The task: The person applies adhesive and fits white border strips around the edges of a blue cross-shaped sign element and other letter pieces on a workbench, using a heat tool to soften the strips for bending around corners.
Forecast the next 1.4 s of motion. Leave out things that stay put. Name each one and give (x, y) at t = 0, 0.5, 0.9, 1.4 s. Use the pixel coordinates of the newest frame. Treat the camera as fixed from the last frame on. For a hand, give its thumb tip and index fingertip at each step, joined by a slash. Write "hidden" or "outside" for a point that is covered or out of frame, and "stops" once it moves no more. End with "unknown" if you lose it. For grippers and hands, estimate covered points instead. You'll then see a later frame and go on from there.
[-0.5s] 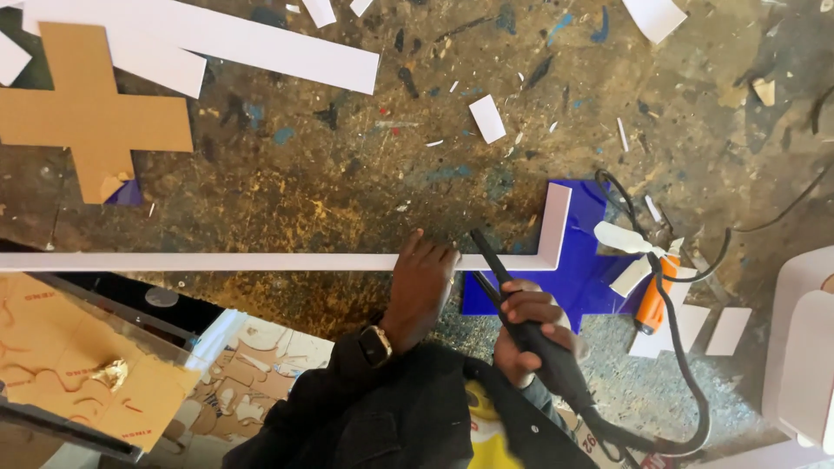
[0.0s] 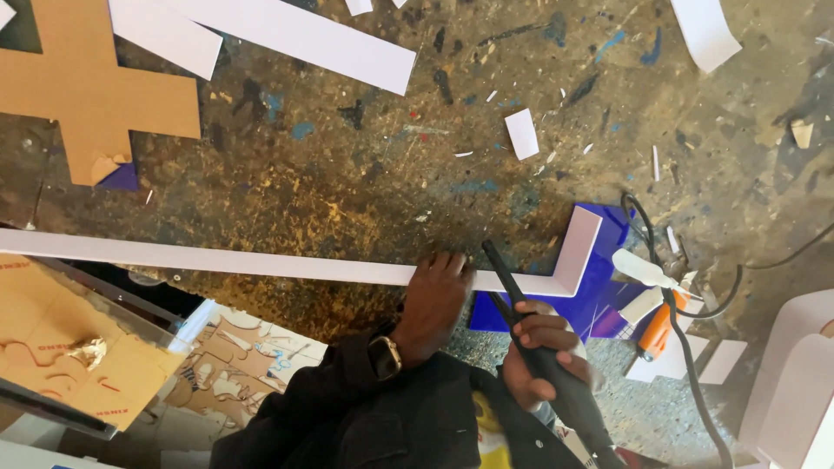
right hand: (550, 397)/(561, 356) (538, 391)/(560, 353) (541, 386)/(567, 344) (536, 370)/(563, 326)

